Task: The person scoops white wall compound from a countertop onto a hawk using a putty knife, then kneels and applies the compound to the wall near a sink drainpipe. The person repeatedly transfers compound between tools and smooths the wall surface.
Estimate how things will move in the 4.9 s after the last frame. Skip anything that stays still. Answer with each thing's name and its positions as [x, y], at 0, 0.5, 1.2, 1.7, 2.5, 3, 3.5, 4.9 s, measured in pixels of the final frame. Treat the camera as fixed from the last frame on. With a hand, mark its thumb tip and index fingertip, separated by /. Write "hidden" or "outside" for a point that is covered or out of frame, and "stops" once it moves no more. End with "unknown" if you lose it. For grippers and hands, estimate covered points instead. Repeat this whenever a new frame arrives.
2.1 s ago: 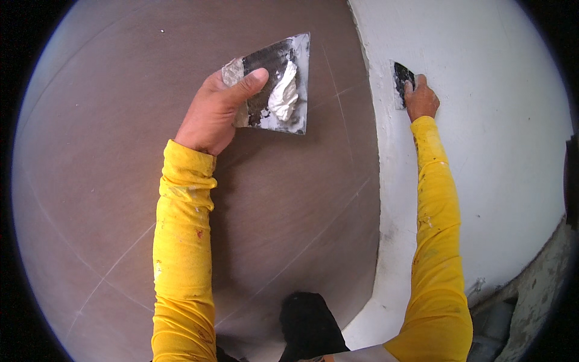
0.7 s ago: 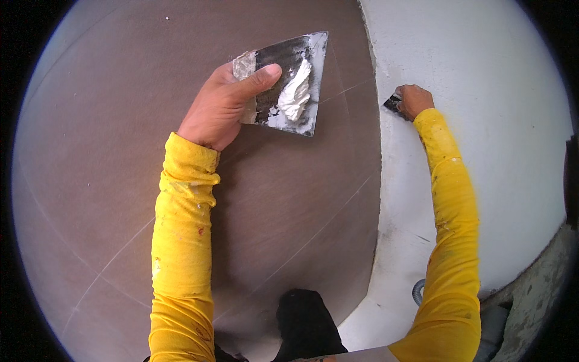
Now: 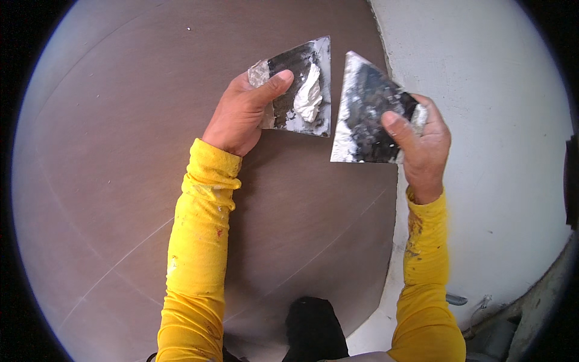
metal scraper with lump of white compound: [297, 89] [294, 93] [296, 87] [310, 92] [298, 92] [310, 94] [319, 94] [322, 98]
dark metal scraper with white-smeared edge: [371, 113] [342, 114] [409, 88] [408, 85] [411, 79] [423, 101] [428, 67] [421, 101]
left hand: [291, 76]/[297, 76] [296, 81]/[302, 84] [289, 74]/[293, 77] [304, 78]/[306, 78] [286, 78]/[290, 77] [304, 79]/[308, 79] [315, 79]/[316, 79] [317, 82]/[319, 81]
right hand: [394, 110]/[397, 100] [352, 112]/[365, 101] [412, 83]/[422, 76] [412, 80]/[422, 73] [416, 72]/[427, 66] [429, 91]/[434, 81] [430, 64]/[437, 56] [427, 96]/[437, 92]

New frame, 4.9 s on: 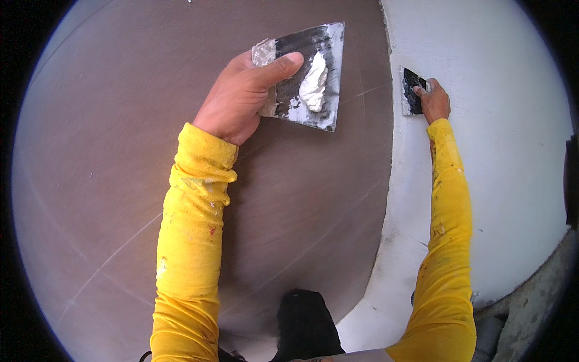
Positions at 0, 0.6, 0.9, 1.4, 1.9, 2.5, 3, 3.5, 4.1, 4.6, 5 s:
metal scraper with lump of white compound: [304, 78] [298, 84] [298, 87] [303, 86] [300, 89] [306, 95] [309, 110] [310, 106] [337, 111] [339, 140] [340, 146]
dark metal scraper with white-smeared edge: [413, 91] [417, 122] [403, 61] [410, 95] [418, 105] [437, 92] [354, 121] [369, 138] [417, 99] [422, 108] [417, 103]
left hand: [298, 59]/[301, 60] [291, 66]/[295, 66] [291, 69]/[294, 69] [301, 69]/[303, 69] [294, 74]/[298, 76] [297, 73]/[303, 73] [297, 80]/[310, 82] [310, 89]/[315, 87] [337, 91]/[334, 90] [351, 130]/[354, 119] [353, 141]/[354, 126]
right hand: [419, 86]/[429, 83] [422, 110]/[422, 107] [413, 52]/[412, 49] [415, 90]/[426, 88] [421, 102]/[431, 98] [452, 86]/[449, 83] [364, 96]/[355, 107] [386, 140]/[396, 129] [423, 95]/[433, 89] [428, 104]/[433, 95] [424, 102]/[430, 93]

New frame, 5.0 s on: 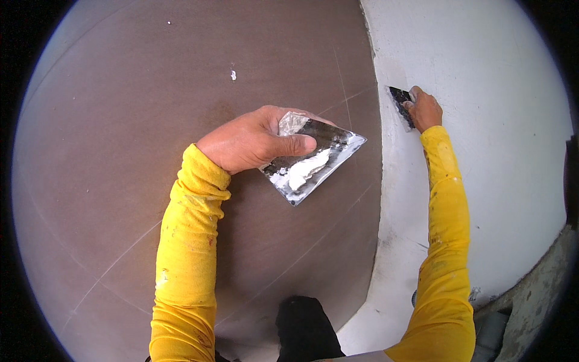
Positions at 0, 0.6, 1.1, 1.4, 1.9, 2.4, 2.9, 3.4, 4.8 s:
metal scraper with lump of white compound: [309, 155] [310, 129] [314, 114] [297, 92] [377, 166] [369, 192] [365, 193] [282, 91] outside
dark metal scraper with white-smeared edge: [401, 105] [410, 93] [388, 126] [301, 29] [423, 139] [416, 164] [408, 163] [278, 33] [385, 66]
left hand: [320, 149]/[325, 134] [302, 95]/[311, 97] [289, 85]/[311, 88] [275, 77]/[297, 72] [384, 152]/[367, 159] [377, 178]/[366, 178] [363, 158]/[374, 152] [266, 63]/[285, 62] outside
right hand: [408, 104]/[414, 94] [435, 69]/[424, 61] [408, 123]/[399, 111] [342, 76]/[335, 60] [294, 85]/[301, 42] [283, 100]/[326, 52] [280, 126]/[346, 88] [367, 122]/[384, 87] [397, 95]/[403, 86]

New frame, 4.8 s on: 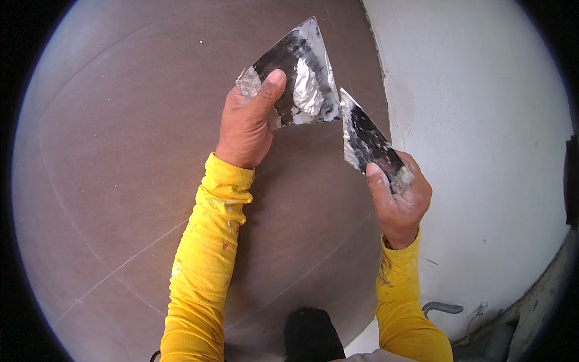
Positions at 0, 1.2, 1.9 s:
metal scraper with lump of white compound: [294, 80] [300, 121] [299, 137]
dark metal scraper with white-smeared edge: [367, 140] [395, 114] [392, 146]
left hand: [278, 73]/[292, 71] [280, 91]/[300, 98] [273, 105]/[296, 104]
right hand: [374, 169]/[382, 156] [405, 119]/[402, 94] [381, 171]/[393, 153]

